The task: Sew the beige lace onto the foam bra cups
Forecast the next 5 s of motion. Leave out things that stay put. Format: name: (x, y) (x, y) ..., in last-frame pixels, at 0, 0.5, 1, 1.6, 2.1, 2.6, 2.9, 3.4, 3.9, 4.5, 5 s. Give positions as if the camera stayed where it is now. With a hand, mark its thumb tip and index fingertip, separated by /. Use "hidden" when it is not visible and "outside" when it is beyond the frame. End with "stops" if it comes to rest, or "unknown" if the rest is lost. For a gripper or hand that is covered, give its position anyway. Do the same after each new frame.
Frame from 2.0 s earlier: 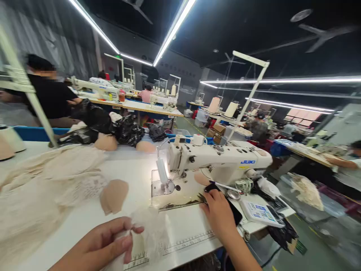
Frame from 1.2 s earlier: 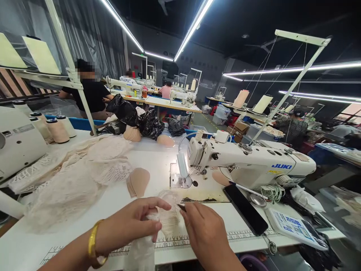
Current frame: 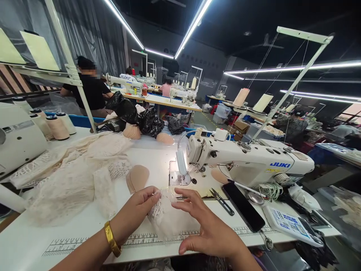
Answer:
beige lace piece: (169, 215) (172, 205) (170, 199) (180, 206) (163, 215) (173, 191) (168, 188) (164, 186) (174, 186) (177, 188) (177, 189)
beige foam bra cup: (139, 178) (143, 172) (147, 167) (169, 210) (171, 209) (174, 186) (170, 185) (170, 187) (176, 186) (180, 186) (181, 185)
left hand: (167, 196)/(162, 203) (147, 187)/(156, 173) (144, 166)/(143, 169) (171, 198)/(167, 205) (164, 199)/(160, 197) (161, 188)/(166, 196) (163, 175)/(163, 178) (161, 164)/(169, 165) (166, 185)/(168, 193) (174, 184)/(173, 191) (176, 182)/(180, 187)
right hand: (174, 249)/(170, 205) (182, 198)/(185, 209) (174, 197)/(173, 197) (183, 181)/(181, 191) (180, 190)/(177, 193) (183, 187)/(179, 194) (188, 188)/(179, 189) (187, 189)/(178, 190) (191, 189)/(181, 190) (192, 192)/(184, 192) (191, 191)/(182, 187)

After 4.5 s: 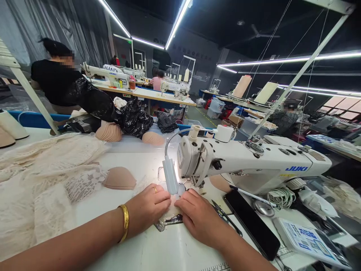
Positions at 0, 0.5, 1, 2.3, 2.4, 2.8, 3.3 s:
beige lace piece: (168, 207) (167, 209) (168, 206) (166, 195) (163, 195) (136, 223) (128, 263)
beige foam bra cup: (171, 205) (172, 203) (172, 199) (166, 186) (163, 186) (142, 219) outside
left hand: (163, 203)/(163, 214) (166, 200)/(172, 207) (171, 193)/(177, 197) (160, 188)/(167, 193) (156, 190)/(165, 196) (104, 222)/(118, 214) outside/(151, 243)
right hand: (188, 211)/(178, 212) (186, 209)/(175, 205) (186, 205)/(176, 200) (185, 204)/(176, 203) (179, 204)/(174, 204) (160, 225)/(166, 201) unknown

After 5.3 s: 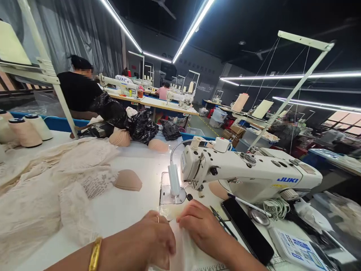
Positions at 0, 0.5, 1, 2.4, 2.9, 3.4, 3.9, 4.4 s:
beige lace piece: (189, 252) (183, 240) (183, 239) (178, 220) (178, 212) (174, 203) (179, 201) (181, 207)
beige foam bra cup: (178, 245) (178, 218) (179, 217) (174, 204) (173, 202) (173, 203) (169, 211) (174, 210)
left hand: (167, 264)/(157, 267) (165, 228)/(171, 224) (162, 226)/(167, 230) unknown
right hand: (181, 221)/(177, 224) (190, 206)/(178, 209) (191, 204)/(180, 205) (195, 206)/(184, 204) (197, 196)/(189, 195) (180, 210)/(176, 204) (198, 195)/(193, 201) (181, 220)/(180, 206)

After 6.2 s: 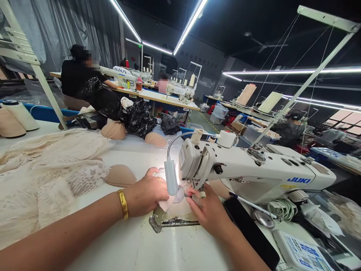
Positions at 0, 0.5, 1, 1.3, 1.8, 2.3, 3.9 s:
beige lace piece: (169, 192) (169, 192) (167, 193) (171, 194) (167, 189) (162, 177) (150, 173)
beige lace piece: (55, 205) (55, 205) (55, 205) (55, 205) (55, 205) (55, 205) (134, 241)
beige foam bra cup: (168, 200) (168, 201) (168, 202) (171, 203) (171, 196) (163, 174) (158, 176)
left hand: (155, 198)/(159, 204) (157, 199)/(161, 206) (158, 199)/(168, 203) (160, 202)/(160, 207) (167, 208)/(162, 216) unknown
right hand: (190, 196)/(187, 196) (192, 195)/(190, 196) (192, 196)/(189, 196) (188, 203)/(183, 202) (183, 210)/(177, 212) (183, 203)/(178, 197) (154, 243)/(154, 217)

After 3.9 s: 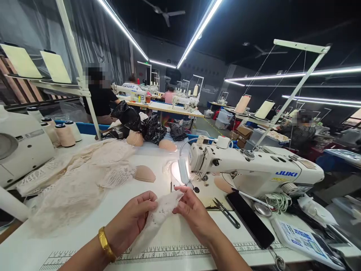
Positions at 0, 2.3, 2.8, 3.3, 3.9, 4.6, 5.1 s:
beige lace piece: (161, 212) (154, 211) (148, 209) (152, 207) (156, 217) (163, 234) (162, 193)
stack of beige foam cups: (135, 139) (137, 162) (141, 166) (142, 162) stops
beige foam bra cup: hidden hidden (137, 162) (144, 173) (158, 196) (167, 220) (166, 196)
left hand: (162, 202)/(155, 206) (136, 158)/(135, 155) (136, 161)/(136, 156) unknown
right hand: (177, 205)/(173, 196) (170, 200)/(175, 212) (159, 197)/(161, 202) (163, 194)/(164, 193) (165, 200)/(167, 205) (180, 207)/(181, 213) (182, 200)/(175, 203)

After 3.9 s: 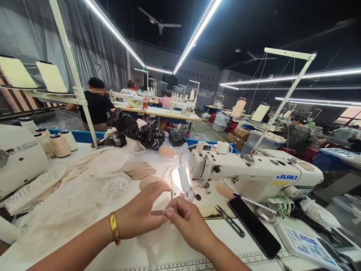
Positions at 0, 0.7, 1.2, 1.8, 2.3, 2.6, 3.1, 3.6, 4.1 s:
beige lace piece: (158, 230) (166, 249) (163, 202) (172, 200) (176, 206) (176, 206) (180, 205) stops
beige foam bra cup: (160, 207) (170, 234) (168, 205) (178, 204) (183, 206) (184, 206) (184, 204) (184, 201) (184, 199)
left hand: (162, 216)/(168, 199) (173, 242)/(169, 223) (160, 216)/(155, 216) (170, 206)/(169, 216) (173, 206)/(176, 215) (172, 206)/(178, 214) (178, 205)/(185, 209) (184, 196)/(184, 201) (183, 194)/(181, 197)
right hand: (167, 211)/(169, 216) (183, 218)/(185, 225) (184, 210)/(178, 213) (191, 205)/(182, 209) (195, 212)/(185, 216) (196, 212)/(185, 215) (193, 210)/(187, 213) (195, 203)/(187, 200) (195, 203)/(188, 202)

